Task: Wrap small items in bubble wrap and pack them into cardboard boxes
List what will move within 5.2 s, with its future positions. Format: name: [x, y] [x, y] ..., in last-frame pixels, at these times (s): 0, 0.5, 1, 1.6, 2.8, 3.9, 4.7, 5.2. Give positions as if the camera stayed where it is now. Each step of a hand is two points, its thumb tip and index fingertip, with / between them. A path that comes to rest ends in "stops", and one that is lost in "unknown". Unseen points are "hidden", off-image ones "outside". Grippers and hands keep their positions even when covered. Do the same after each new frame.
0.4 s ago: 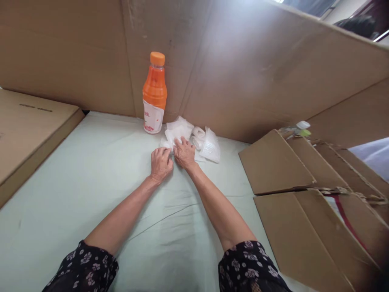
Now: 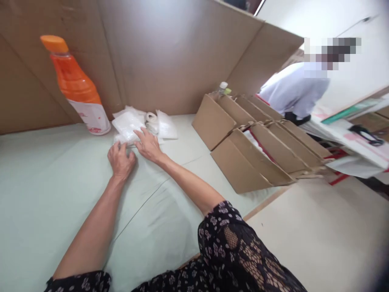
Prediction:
cardboard box with snack bags: [249, 161] [248, 162] [207, 199] [165, 189] [81, 166] [57, 165] [52, 168] [52, 168]
rolled bubble wrap strip: [122, 140] [127, 140] stops
folded bubble wrap sheet: [129, 125] [129, 125] [129, 125] [129, 125] [163, 122] [179, 179] [174, 219] [173, 219]
left hand: [132, 152]/[129, 143] [129, 152]/[129, 144] [123, 209]/[121, 193] [128, 227]/[120, 207] [72, 201]/[60, 199] [51, 207]/[25, 202] [158, 249]/[173, 224] [156, 251]/[169, 243]
right hand: [136, 143]/[135, 133] [255, 159]/[260, 161] [225, 222]/[217, 229] [194, 201]/[183, 194] [173, 118]/[172, 119] [139, 185]/[130, 171] [187, 233]/[182, 233] [177, 169]/[173, 171]

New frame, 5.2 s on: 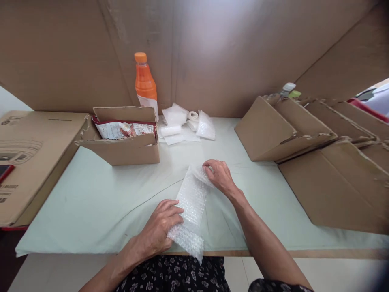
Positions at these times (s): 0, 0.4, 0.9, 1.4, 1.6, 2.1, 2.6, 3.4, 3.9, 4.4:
folded bubble wrap sheet: [191, 209] [190, 211] [188, 201] [189, 189] [190, 184] [188, 183] [182, 187] [177, 201] [188, 194] [129, 114]
left hand: [171, 227]/[183, 225] [173, 227]/[182, 228] [173, 221]/[182, 218] [175, 212]/[181, 207] [177, 197]/[182, 187] [176, 207]/[179, 192] [172, 204]/[174, 191] [169, 205]/[164, 185] [143, 174]/[138, 157] [110, 156]/[111, 142]
right hand: [205, 167]/[201, 168] [202, 179]/[196, 175] [202, 174]/[196, 168] [204, 198]/[198, 184] [214, 205]/[212, 193] [193, 212]/[186, 207] [187, 215]/[182, 206] [184, 206]/[181, 199] [191, 197]/[190, 196] [136, 116]/[139, 116]

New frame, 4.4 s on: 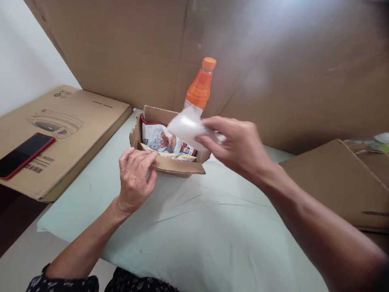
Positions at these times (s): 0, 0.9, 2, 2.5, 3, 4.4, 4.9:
cardboard box with snack bags: [167, 148] [169, 146] [140, 158] [113, 123] [87, 88] [115, 98] [115, 98]
cardboard box with white carton: [337, 182] [337, 182] [337, 182] [337, 182] [337, 182] [337, 182] [198, 181]
folded bubble wrap sheet: [190, 130] [164, 143] [164, 143] hidden hidden hidden hidden
left hand: [151, 168]/[160, 155] [141, 152]/[136, 139] [128, 193]/[101, 160] unknown
right hand: [197, 135]/[198, 133] [202, 168]/[204, 155] [168, 169]/[173, 155] [149, 167]/[146, 153] [152, 171]/[148, 160] outside [260, 237]/[243, 219]

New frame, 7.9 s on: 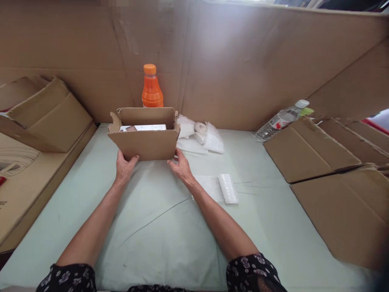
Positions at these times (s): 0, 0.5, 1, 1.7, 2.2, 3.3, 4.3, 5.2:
rolled bubble wrap strip: [218, 188] [210, 190] [196, 219] [169, 208] [196, 201] [198, 200] [189, 216] [185, 213]
left hand: [137, 156]/[129, 150] [148, 197]/[145, 184] [189, 219]/[180, 203] [153, 203]/[151, 192] [179, 181]/[184, 174] [180, 220]/[187, 207] [176, 241]/[185, 225] [169, 226]/[163, 206]
right hand: [168, 161]/[169, 146] [219, 193]/[219, 182] [199, 216]/[203, 205] [190, 217]/[179, 209] [211, 236]/[204, 231] [201, 243]/[198, 228] [199, 245]/[194, 233] [191, 230]/[187, 220]

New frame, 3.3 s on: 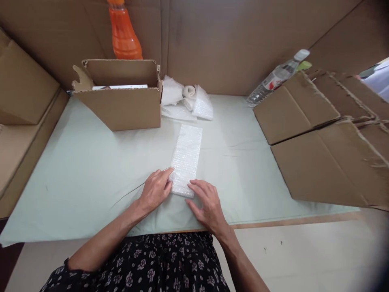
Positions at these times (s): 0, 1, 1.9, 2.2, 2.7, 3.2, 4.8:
cardboard box with white carton: [122, 95] [122, 95] [122, 95] [122, 95] [122, 95] [125, 90] [133, 108]
rolled bubble wrap strip: [185, 161] [176, 174] [174, 172] [167, 187] [168, 184] [173, 100] [169, 103]
left hand: [169, 180]/[176, 169] [165, 195]/[174, 183] [158, 184]/[152, 169] [163, 189]/[154, 172] [164, 183]/[156, 169] [113, 96]/[105, 64] [122, 146]/[113, 130]
right hand: [187, 195]/[185, 184] [186, 197]/[181, 188] [179, 187]/[176, 179] [175, 193]/[172, 188] [174, 190]/[177, 184] [189, 107]/[192, 98] [172, 119]/[176, 119]

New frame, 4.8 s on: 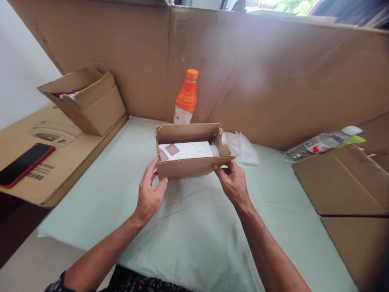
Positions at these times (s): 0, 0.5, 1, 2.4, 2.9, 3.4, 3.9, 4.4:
cardboard box with white carton: [191, 152] [62, 150] [45, 141] [85, 146] stops
cardboard box with tissue packs: [359, 247] hidden hidden outside outside [231, 215] [208, 170] [187, 156]
left hand: [167, 177]/[162, 160] [45, 196]/[23, 185] [45, 174]/[8, 160] [167, 220]/[170, 212] [169, 220]/[170, 208] [176, 229]/[173, 204] [163, 178]/[157, 171] [163, 178]/[156, 173]
right hand: [216, 165]/[217, 164] [97, 144]/[97, 132] [79, 140]/[86, 122] outside [320, 243]/[330, 256] [288, 238]/[278, 230] [224, 192]/[209, 181] [241, 152]/[237, 143]

